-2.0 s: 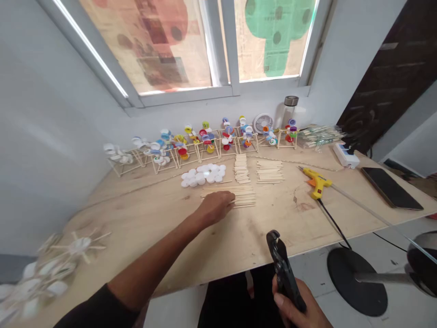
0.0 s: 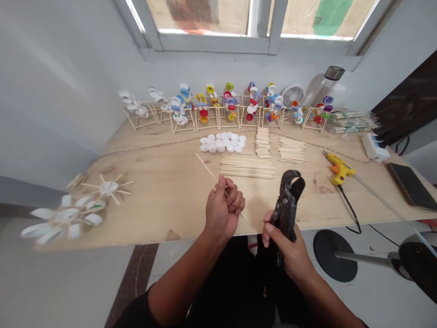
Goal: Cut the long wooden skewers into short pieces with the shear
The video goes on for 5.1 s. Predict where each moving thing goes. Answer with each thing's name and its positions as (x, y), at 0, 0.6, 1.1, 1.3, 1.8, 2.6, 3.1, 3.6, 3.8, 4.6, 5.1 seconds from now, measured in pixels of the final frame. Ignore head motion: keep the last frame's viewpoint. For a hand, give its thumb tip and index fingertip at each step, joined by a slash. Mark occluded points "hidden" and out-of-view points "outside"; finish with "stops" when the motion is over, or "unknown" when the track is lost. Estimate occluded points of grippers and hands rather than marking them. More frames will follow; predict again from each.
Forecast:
black cutting shear: (286, 210) (272, 209) (280, 209) (276, 212) (284, 214) (287, 217) (282, 220) (272, 230) (274, 229) (275, 227) (275, 225)
long wooden skewer: (220, 184) (234, 192) (243, 190) (242, 193) (222, 186) (234, 191) (242, 191) (263, 207) (269, 207) stops
short wooden stick: (229, 195) (246, 220) (250, 210) (250, 214) (229, 199) (234, 200) (240, 207) hidden hidden hidden hidden
left hand: (225, 176)/(231, 187) (237, 181)/(246, 194) (247, 202)/(252, 198) (250, 202)/(255, 202) (232, 199)/(236, 199) (236, 204)/(238, 202) (241, 207)/(238, 218) (244, 219)/(233, 229) (245, 218)/(238, 227) (248, 214)/(244, 218) (252, 212)/(248, 216)
right hand: (267, 223)/(266, 221) (253, 225)/(256, 231) (259, 223)/(261, 228) (256, 227)/(258, 231) (266, 229)/(265, 227) (269, 233)/(267, 229) (268, 238)/(267, 235) (264, 252)/(262, 247) (265, 250)/(263, 244) (266, 246)/(265, 247) (267, 241)/(272, 249)

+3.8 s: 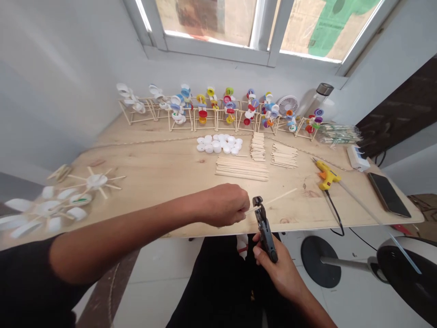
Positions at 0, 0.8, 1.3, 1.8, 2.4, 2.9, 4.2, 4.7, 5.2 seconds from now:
long wooden skewer: (262, 205) (260, 209) (261, 208) (263, 206) (265, 207) (265, 210) (263, 212) (266, 217) (266, 215)
short wooden stick: hidden hidden hidden (256, 198) (262, 211) (262, 218) (260, 220) (259, 224) (254, 216)
left hand: (239, 215)/(232, 223) (242, 211)/(238, 215) (246, 211)/(242, 213) (246, 203)/(245, 208) (253, 213)/(256, 213) (252, 215)/(257, 213) (253, 216)/(255, 214) (252, 220)/(258, 217) (255, 219)/(251, 229)
right hand: (256, 248)/(254, 243) (257, 244)/(256, 246) (259, 240)/(263, 248) (259, 236)/(261, 244) (258, 240)/(260, 248) (257, 242)/(257, 243) (257, 246)/(260, 255) (259, 250)/(258, 252) (259, 248)/(259, 249)

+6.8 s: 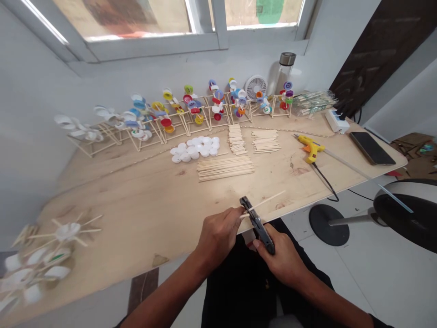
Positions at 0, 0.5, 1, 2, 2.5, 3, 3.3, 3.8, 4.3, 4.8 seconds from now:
black cutting shear: (257, 225) (257, 223) (257, 222) (256, 224) (256, 223) (256, 222) (256, 223) (255, 221) (253, 216) (282, 208)
long wooden skewer: (251, 209) (251, 206) (251, 207) (250, 208) (251, 207) (251, 207) (251, 207) (251, 206) (268, 204) (268, 204)
short wooden stick: (244, 216) (247, 217) (247, 218) (242, 218) (236, 210) (238, 211) (238, 209) (238, 211) (238, 208) (247, 199)
left hand: (240, 218)/(247, 213) (241, 215)/(246, 208) (240, 215)/(244, 209) (240, 219)/(246, 213) (243, 215)/(241, 227) (242, 215)/(240, 227) (243, 215)/(240, 229) (241, 214)/(240, 226) (240, 213)/(243, 215) (249, 200)/(251, 199)
right hand: (257, 242)/(254, 235) (257, 238)/(256, 239) (256, 239)/(253, 228) (256, 242)/(254, 235) (257, 238)/(255, 231) (257, 239)/(255, 233) (257, 238)/(255, 231) (257, 240)/(257, 236) (252, 234)/(256, 239) (271, 225)/(272, 230)

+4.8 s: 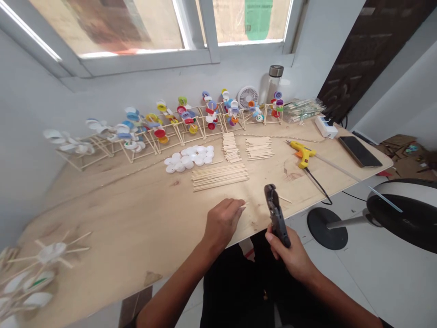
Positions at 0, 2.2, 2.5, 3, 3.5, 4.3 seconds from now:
black cutting shear: (277, 215) hidden (295, 215) (286, 216) (277, 217) (279, 225)
long wooden skewer: hidden hidden hidden hidden (214, 187) (183, 198)
left hand: (243, 208)/(246, 207) (262, 180)/(264, 182) (223, 192)/(226, 193) (214, 189)/(217, 190) (206, 197)/(210, 197) (196, 208)/(200, 205)

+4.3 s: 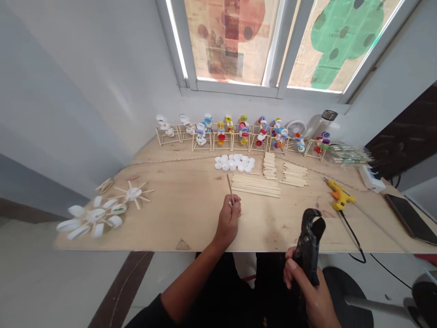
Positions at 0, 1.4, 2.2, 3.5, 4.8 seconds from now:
black cutting shear: (308, 248) (267, 193) (287, 204) (294, 227) (284, 233)
long wooden skewer: (231, 192) (259, 209) (249, 192) (253, 196) (275, 211)
left hand: (237, 204)/(240, 203) (265, 215)/(265, 219) (252, 204)/(253, 205) (252, 204)/(250, 210) (269, 221)/(260, 227)
right hand: (290, 259)/(286, 260) (263, 209)/(263, 208) (278, 217)/(277, 209) (285, 239)/(282, 231) (280, 252)/(276, 242)

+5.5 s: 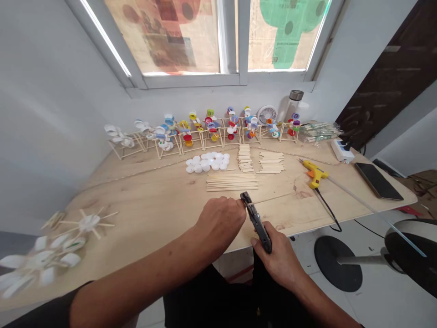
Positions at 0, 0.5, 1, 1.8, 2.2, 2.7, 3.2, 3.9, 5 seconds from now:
short wooden stick: hidden hidden (248, 206) (250, 204) (249, 207) (246, 214) (242, 211) (237, 213) (234, 209)
left hand: (232, 212)/(235, 216) (236, 210)/(238, 216) (240, 204)/(244, 200) (243, 207)/(246, 202) (239, 211)/(245, 210) (237, 210)/(241, 208) (235, 209)/(241, 207) (238, 214)/(242, 220) (238, 210)/(242, 215)
right hand: (256, 240)/(255, 236) (255, 234)/(260, 240) (254, 230)/(259, 238) (253, 236)/(257, 245) (253, 239)/(255, 244) (249, 237)/(254, 245) (250, 236)/(255, 243) (252, 241)/(256, 244) (249, 236)/(256, 241)

